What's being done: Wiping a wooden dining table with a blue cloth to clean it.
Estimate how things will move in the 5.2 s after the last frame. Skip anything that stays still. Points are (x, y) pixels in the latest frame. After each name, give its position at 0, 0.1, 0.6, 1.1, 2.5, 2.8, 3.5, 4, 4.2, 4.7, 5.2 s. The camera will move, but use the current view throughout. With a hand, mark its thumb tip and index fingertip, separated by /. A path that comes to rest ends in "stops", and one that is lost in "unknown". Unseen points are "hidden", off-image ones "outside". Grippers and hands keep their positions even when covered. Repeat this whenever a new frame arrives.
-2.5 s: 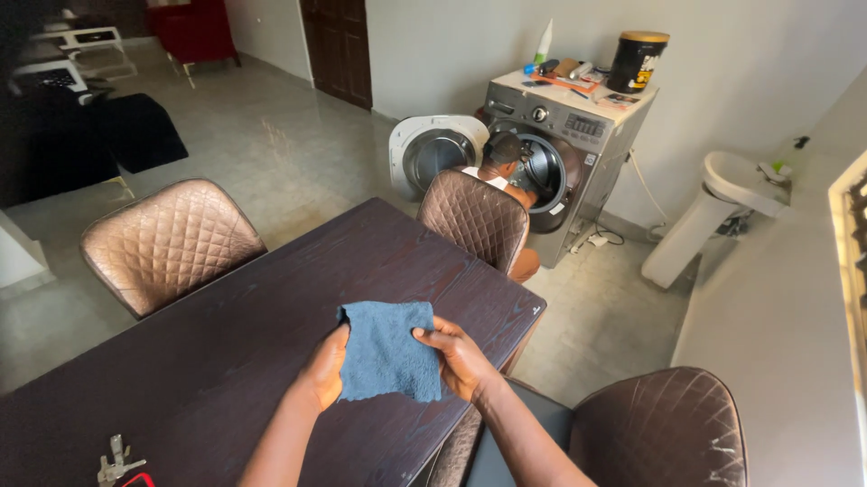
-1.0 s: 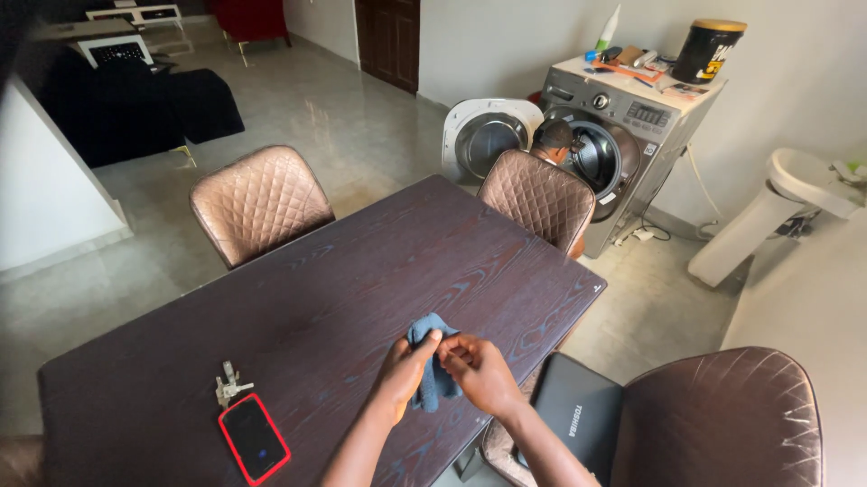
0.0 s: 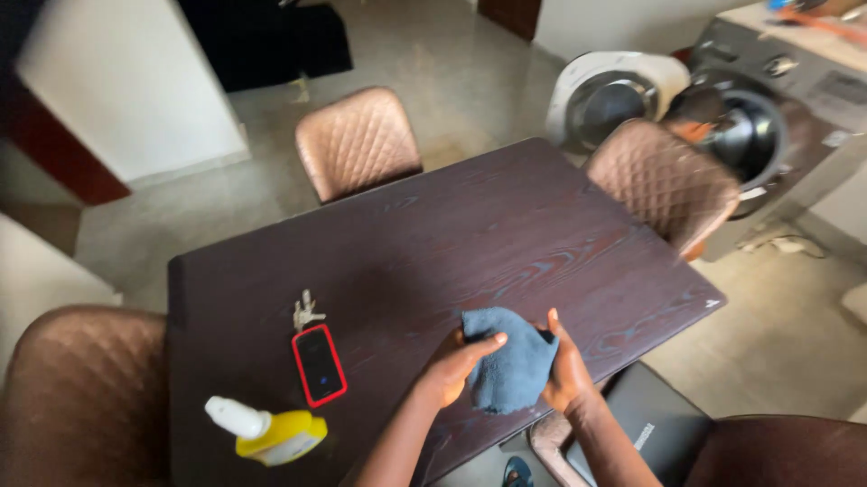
blue cloth: (511, 363) (510, 349) (503, 340) (511, 307) (541, 312) (569, 306) (659, 299) (665, 279) (643, 278) (574, 331) (668, 269)
left hand: (502, 335)/(505, 326) (503, 332)/(504, 324) (488, 330)/(482, 330) (486, 312)/(476, 308) (436, 333)/(405, 308) (445, 327)/(416, 303) (537, 289)/(520, 266) (534, 292)/(513, 263) (524, 290)/(511, 266) (511, 288)/(509, 268) (507, 296)/(506, 272)
right hand: (551, 309)/(511, 320) (546, 306)/(519, 318) (523, 315)/(519, 308) (542, 291)/(540, 283) (522, 334)/(525, 309) (536, 311)/(554, 288) (635, 301)/(644, 280) (638, 272)/(657, 257) (608, 277)/(632, 258) (548, 342)/(550, 317) (643, 266)/(655, 249)

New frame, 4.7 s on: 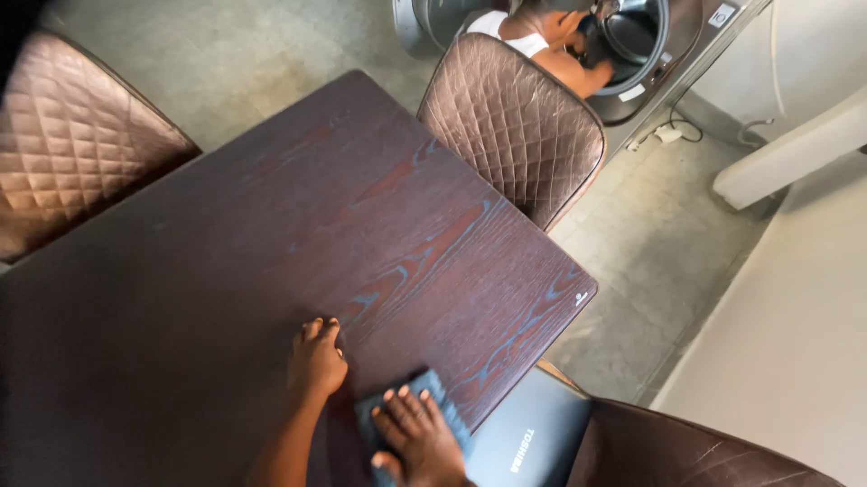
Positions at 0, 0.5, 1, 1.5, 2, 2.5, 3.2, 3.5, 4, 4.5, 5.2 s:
blue cloth: (413, 426) (543, 281) (401, 365) (481, 225) (548, 280) (571, 294) (405, 437) outside outside outside outside
left hand: (338, 350)/(333, 318) (334, 363)/(330, 324) (402, 299)/(396, 285) (434, 301)/(424, 271) (450, 326)/(450, 304) (448, 346)/(443, 336) outside/(261, 483) outside outside outside outside
right hand: (372, 462)/(380, 410) (512, 280)/(527, 251) (344, 374)/(348, 324) (447, 230)/(460, 199) (514, 276)/(537, 249) (538, 299)/(559, 267) (369, 430)/(402, 392) outside outside outside outside

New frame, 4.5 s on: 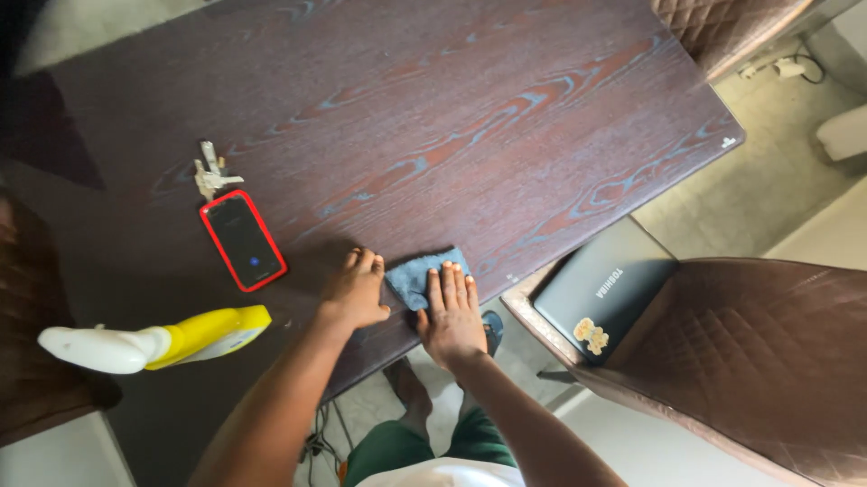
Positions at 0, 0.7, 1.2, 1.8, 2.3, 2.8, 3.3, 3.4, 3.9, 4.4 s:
blue cloth: (429, 281) (399, 294) (470, 268) (542, 207) (516, 106) (558, 150) (665, 165) (691, 144) (705, 94) (783, 77)
left hand: (384, 309)/(379, 254) (344, 316)/(342, 291) (357, 319)/(350, 293) (481, 235)/(474, 233) (512, 106)/(484, 94) (511, 104)/(498, 87) (594, 148)/(622, 116) (651, 123)/(688, 80) (769, 48)/(765, 5) (780, 46)/(777, 21)
right hand: (420, 312)/(435, 269) (383, 340)/(375, 293) (463, 303)/(449, 265) (559, 192)/(550, 184) (545, 120)/(515, 99) (703, 120)/(685, 114) (825, 124)/(822, 96) (834, 112)/(826, 91) (787, 114)/(771, 61) (837, 87)/(833, 48)

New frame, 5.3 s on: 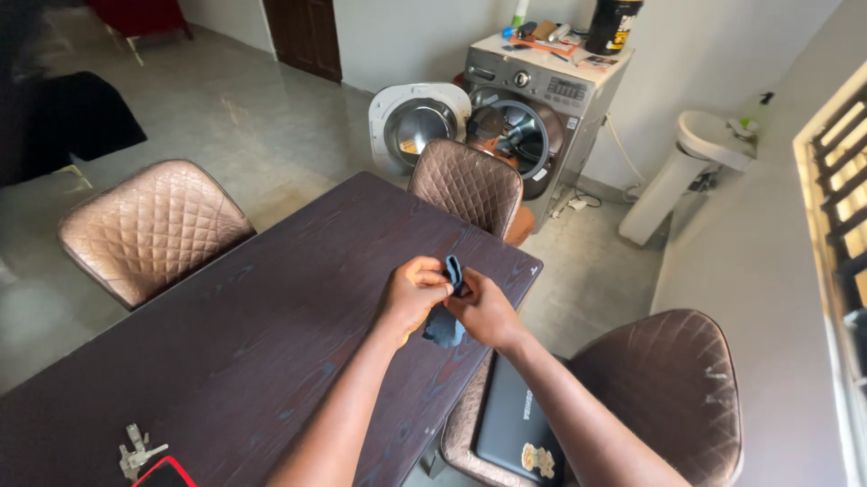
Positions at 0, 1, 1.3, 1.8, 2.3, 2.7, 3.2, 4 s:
blue cloth: (447, 306) (431, 311) (430, 274) (445, 298) (439, 307) (428, 342) (380, 350) (401, 333)
left hand: (449, 287)/(445, 265) (368, 300)/(369, 292) (365, 233)/(366, 234) (421, 231)/(428, 246) (431, 247)/(445, 262) (427, 281)/(435, 288) (383, 287)/(396, 286) (367, 289)/(375, 281)
right hand: (445, 298)/(445, 286) (494, 267)/(492, 264) (517, 235)/(516, 237) (458, 230)/(455, 225) (440, 254)/(445, 250) (425, 280)/(436, 279) (414, 341)/(409, 305) (436, 310)/(438, 291)

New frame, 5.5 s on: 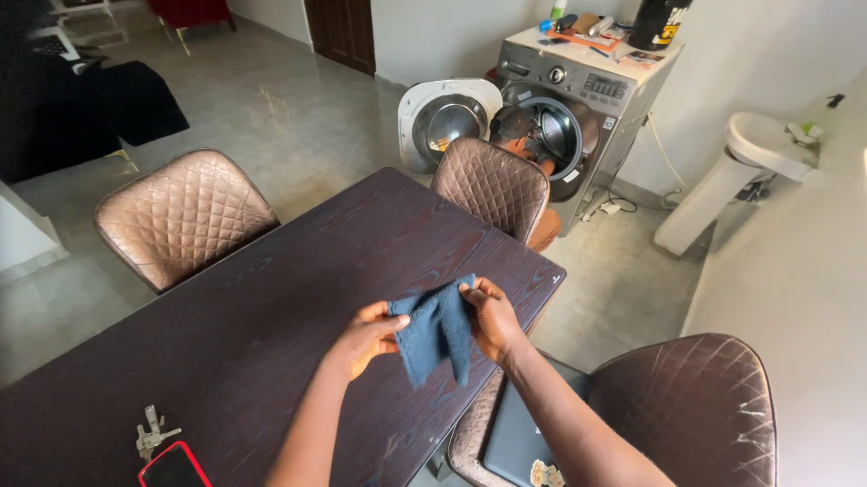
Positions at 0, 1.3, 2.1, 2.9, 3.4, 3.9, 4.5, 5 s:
blue cloth: (436, 329) (399, 267) (373, 290) (392, 302) (435, 266) (458, 234) (457, 259) (432, 278)
left hand: (406, 315)/(407, 311) (360, 236)/(388, 238) (345, 257)/(373, 258) (360, 267)/(389, 262) (418, 267)/(436, 248) (425, 218)/(439, 210) (447, 232)/(456, 213) (404, 267)/(420, 243)
right hand: (462, 281)/(460, 283) (457, 244)/(455, 243) (418, 255)/(416, 258) (435, 279)/(430, 276) (463, 240)/(464, 204) (501, 220)/(495, 185) (503, 243)/(480, 257) (481, 242)/(474, 237)

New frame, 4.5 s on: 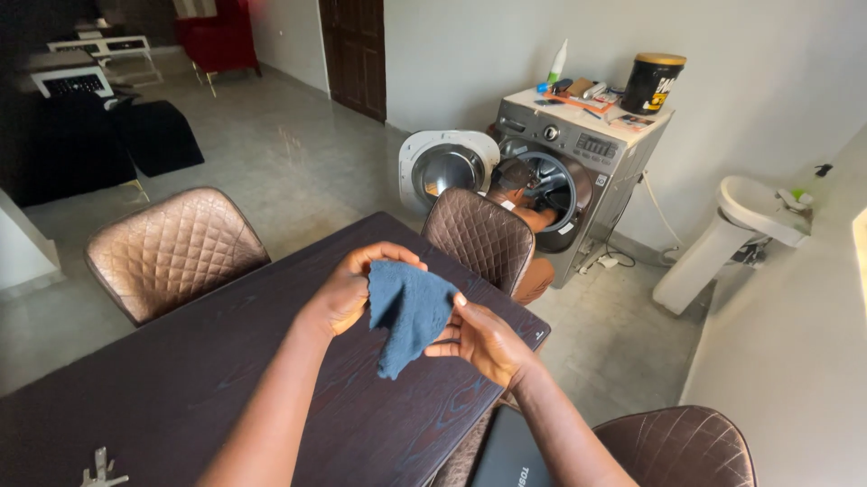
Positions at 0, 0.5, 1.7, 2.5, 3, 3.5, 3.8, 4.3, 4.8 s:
blue cloth: (408, 311) (377, 330) (337, 364) (367, 354) (350, 389) (317, 417) (342, 425) (391, 380) (368, 389)
left hand: (400, 283)/(412, 264) (352, 316)/(371, 292) (303, 346)/(328, 323) (347, 319)/(377, 319) (318, 359)/(342, 361) (310, 401)/(329, 382) (328, 412)/(335, 400) (357, 434)/(359, 438) (348, 377)/(337, 370)
right hand: (457, 297)/(433, 310) (428, 297)/(423, 290) (355, 363)/(366, 312) (395, 351)/(392, 326) (378, 361)/(364, 362) (329, 396)/(330, 376) (362, 395)/(359, 383) (385, 403)/(385, 379) (344, 416)/(335, 381)

